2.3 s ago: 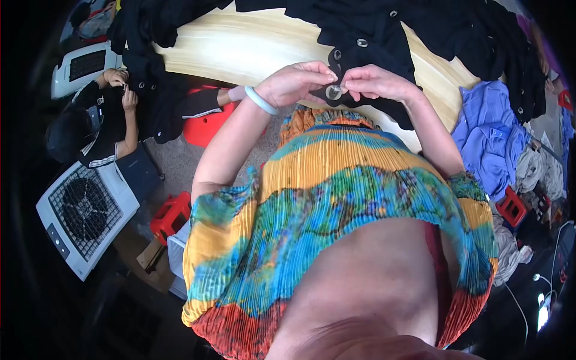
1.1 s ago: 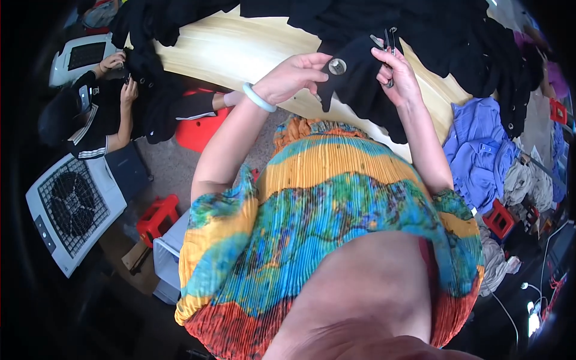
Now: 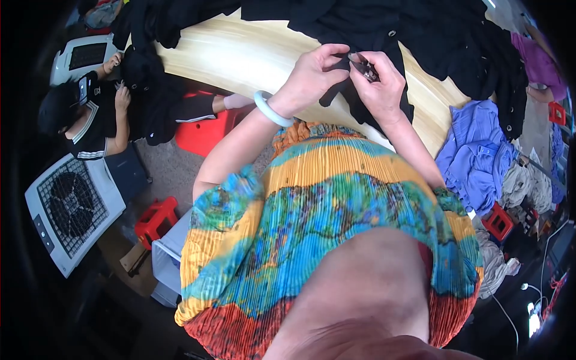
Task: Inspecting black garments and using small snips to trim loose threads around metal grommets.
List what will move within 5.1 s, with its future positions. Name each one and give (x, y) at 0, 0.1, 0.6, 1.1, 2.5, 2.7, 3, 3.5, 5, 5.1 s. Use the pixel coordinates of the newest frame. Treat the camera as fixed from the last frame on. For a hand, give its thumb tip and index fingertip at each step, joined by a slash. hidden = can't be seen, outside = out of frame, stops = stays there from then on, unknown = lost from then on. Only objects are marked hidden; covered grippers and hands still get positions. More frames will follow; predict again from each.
small metal thread snips: (364, 67) (365, 67) (372, 56) (358, 56) (331, 62) (350, 43) (366, 41) (360, 52) (370, 65) (371, 65)
left hand: (348, 73)/(350, 52) (351, 73)/(351, 50) (346, 74)/(346, 57) (329, 70)/(329, 65) (307, 44)/(312, 47) (295, 32)/(303, 34) (313, 57)/(325, 36) (316, 53)/(311, 50) (336, 58)/(338, 62) (331, 56)/(332, 57)
right hand: (357, 67)/(360, 56) (356, 68)/(361, 56) (353, 61)/(358, 51) (340, 61)/(346, 51) (326, 78)/(315, 58) (338, 60)/(332, 44) (354, 47)/(346, 37) (346, 48)/(344, 42) (358, 57)/(359, 56) unknown

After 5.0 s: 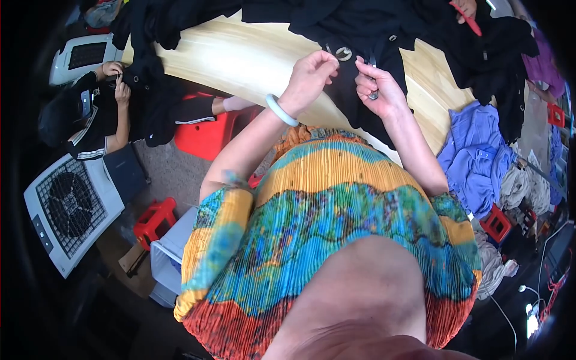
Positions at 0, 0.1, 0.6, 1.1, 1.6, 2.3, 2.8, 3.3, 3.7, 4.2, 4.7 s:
black garment with metal grommets: (360, 47) (360, 47) (360, 47) (366, 50) (365, 56) (367, 48) (367, 50) (368, 59) stops
small metal thread snips: (372, 70) (372, 71) (375, 74) (387, 74) (384, 47) (373, 63) (374, 64) (388, 74) (364, 81) (363, 80) (358, 81)
left hand: (338, 63)/(339, 67) (333, 61)/(333, 62) (344, 62)/(345, 62) (333, 60)/(354, 39) (339, 63)/(350, 69) (338, 63)/(346, 68) (343, 81)/(350, 81) (332, 73)/(341, 67) (329, 71)/(340, 59) (330, 69)/(338, 59) (332, 72)/(336, 62)

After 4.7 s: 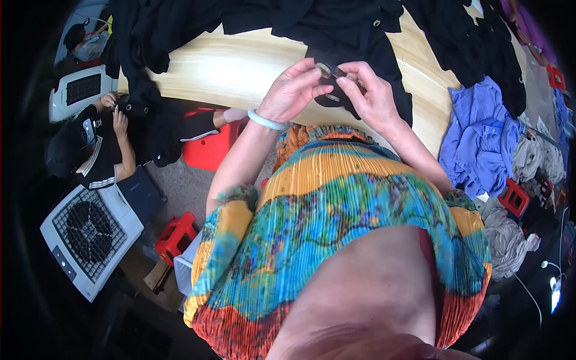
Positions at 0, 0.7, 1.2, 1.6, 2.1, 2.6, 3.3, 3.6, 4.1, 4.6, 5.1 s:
black garment with metal grommets: (349, 47) (346, 42) (350, 57) (350, 58) (348, 57) (349, 62) (348, 55) stops
small metal thread snips: (343, 76) (350, 67) (394, 42) (337, 56) (334, 55) (354, 46) (325, 62) (329, 66) (334, 67) (341, 84) (328, 86)
left hand: (315, 71)/(317, 61) (311, 76)/(315, 64) (295, 83)/(313, 70) (294, 100)/(312, 91) (299, 111)/(301, 111) (305, 93)/(308, 94) (298, 90)/(305, 71) (303, 90)/(313, 74) (330, 90)/(331, 90) (314, 80)/(320, 83) (315, 77)/(324, 80)
right hand: (341, 81)/(344, 70) (336, 75)/(343, 48) (380, 48)/(377, 42) (338, 75)/(325, 60) (323, 70)/(323, 64) (344, 61)/(343, 54) (321, 72)/(318, 72) (323, 83)/(321, 76) (331, 82)/(329, 78) (338, 86)/(342, 83) (326, 91)/(331, 87)

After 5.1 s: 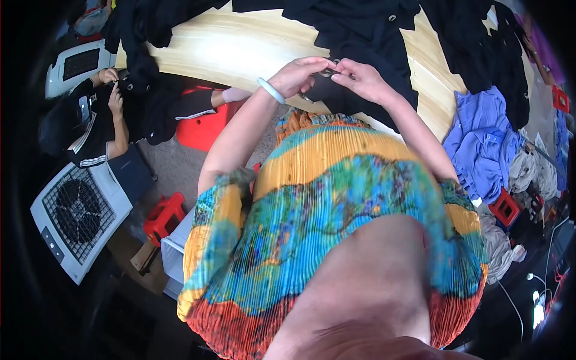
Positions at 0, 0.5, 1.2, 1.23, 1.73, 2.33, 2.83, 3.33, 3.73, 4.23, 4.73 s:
black garment with metal grommets: (363, 47) (363, 46) (362, 47) (363, 47) (366, 47) (369, 42) (360, 34) (362, 36) stops
small metal thread snips: (337, 73) (335, 73) (391, 46) (393, 46) (397, 49) (396, 48) (414, 35) (386, 36) (384, 33) (378, 34) (376, 39)
left hand: (325, 63)/(334, 67) (327, 60)/(335, 66) (321, 50)/(333, 42) (321, 55)/(333, 45) (338, 60)/(339, 54) (343, 60)/(346, 50) (318, 16)/(333, 13) (334, 30)/(336, 25) (338, 29)/(342, 18) (345, 40)/(342, 31) (338, 36)/(339, 38)
right hand: (335, 79)/(340, 75) (334, 79)/(335, 78) (376, 40)/(386, 43) (381, 36)/(391, 41) (390, 27)/(393, 30) (388, 24)/(392, 29) (394, 36)/(398, 28) (365, 38)/(373, 17) (366, 48)/(369, 13) (354, 45)/(359, 25) (351, 53)/(359, 32)

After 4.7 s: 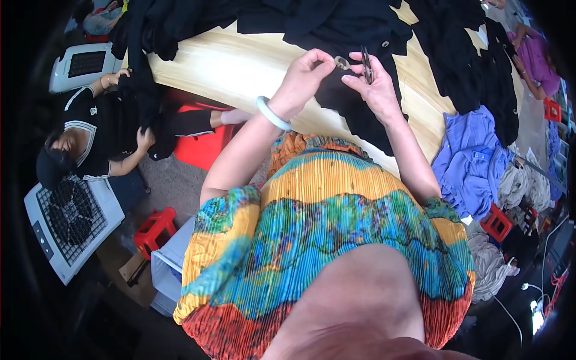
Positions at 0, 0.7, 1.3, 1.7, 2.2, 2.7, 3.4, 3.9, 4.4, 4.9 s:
black garment with metal grommets: (351, 65) (352, 67) (347, 86) (345, 100) (344, 97) (347, 98) (347, 99) (346, 99) (345, 99) (349, 97)
small metal thread snips: (367, 66) (371, 63) (365, 63) (375, 78) (371, 74) (359, 80) (360, 78) (344, 85) (347, 90) (356, 70)
left hand: (333, 63)/(333, 64) (319, 63)/(325, 65) (303, 60)/(310, 58) (304, 67)/(310, 72) (291, 58)/(317, 74) (328, 78)/(337, 76) (330, 73)/(323, 76) (321, 62)/(324, 64) (325, 67)/(326, 69) (311, 52)/(314, 56)
right hand: (344, 79)/(352, 59) (371, 70)/(367, 65) (343, 74)/(349, 54) (352, 90)/(360, 73) (347, 85)/(356, 67) (340, 96)/(345, 74) (340, 91)/(347, 71) (352, 86)/(344, 89) (348, 80)/(337, 88) (341, 84)/(340, 61)

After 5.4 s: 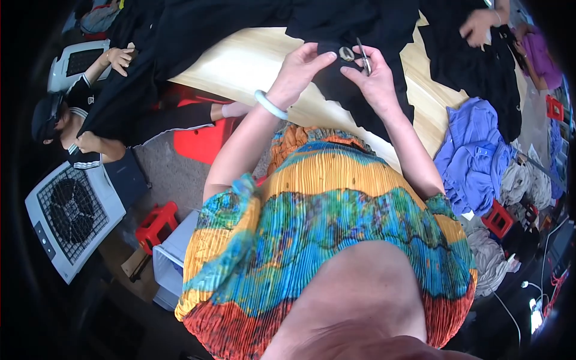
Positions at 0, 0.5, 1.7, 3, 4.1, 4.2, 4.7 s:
black garment with metal grommets: (353, 65) (358, 71) (361, 50) (352, 59) (395, 67) (391, 66) (384, 60)
small metal thread snips: (364, 58) (355, 55) (380, 76) (375, 83) hidden hidden hidden
left hand: (329, 53)/(331, 51) (317, 52)/(329, 49) (328, 76)/(330, 67) (319, 81)/(331, 72) (358, 93)/(377, 90) (364, 97)/(374, 88) (346, 90)/(350, 83)
right hand: (342, 69)/(354, 51) (344, 67)/(338, 41) (359, 80)/(362, 65) (357, 100)/(356, 81) (498, 270)/(511, 250) (496, 292)/(517, 270) (518, 274)/(527, 257)

